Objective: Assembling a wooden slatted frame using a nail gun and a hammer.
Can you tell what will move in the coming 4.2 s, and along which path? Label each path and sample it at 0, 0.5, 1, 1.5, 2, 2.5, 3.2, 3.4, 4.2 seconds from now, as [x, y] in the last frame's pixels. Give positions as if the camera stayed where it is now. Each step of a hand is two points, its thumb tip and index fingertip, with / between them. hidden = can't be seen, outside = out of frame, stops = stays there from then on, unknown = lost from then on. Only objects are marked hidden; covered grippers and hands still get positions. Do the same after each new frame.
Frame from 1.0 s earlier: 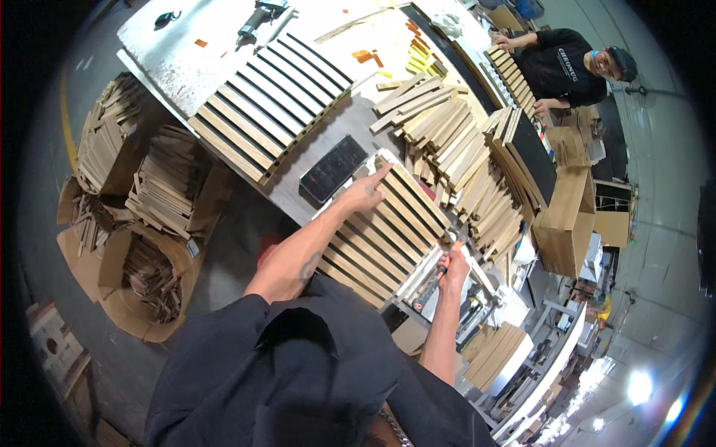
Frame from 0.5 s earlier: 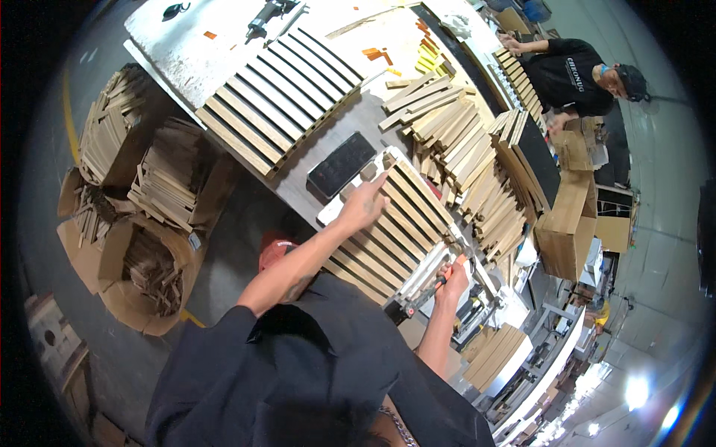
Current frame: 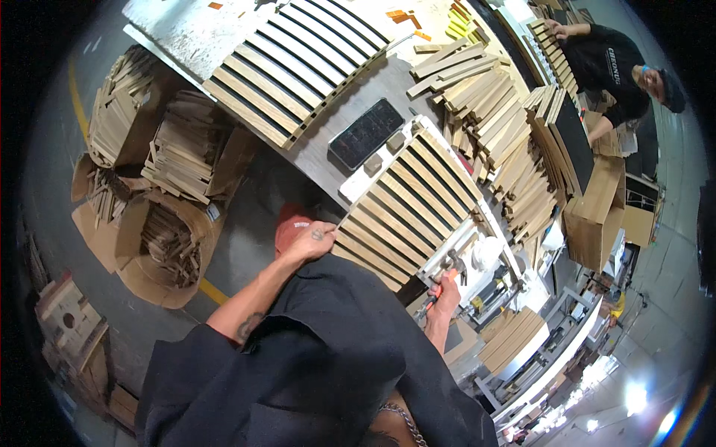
claw hammer with orange and gray handle: [441, 287] [440, 277] [430, 305] [459, 257] stops
wooden slatted panel with black backing: [405, 212] [419, 202] [418, 198] [418, 190] [430, 198] [427, 200] [428, 201] [433, 198] [419, 195]
left hand: [334, 234]/[336, 234] [335, 230]/[335, 204] [341, 243]/[341, 220] [345, 222]/[348, 217] [361, 227]/[360, 222] [356, 242]/[348, 219] [353, 247]/[349, 228] [342, 248]/[333, 232] [309, 238]/[310, 254]
right hand: [449, 274]/[444, 273] [455, 252]/[454, 252] [443, 286]/[437, 285] [456, 255]/[465, 249] [383, 247]/[380, 226] [374, 248]/[362, 232] [375, 249]/[360, 234] [374, 247]/[361, 232] [479, 253]/[479, 254]

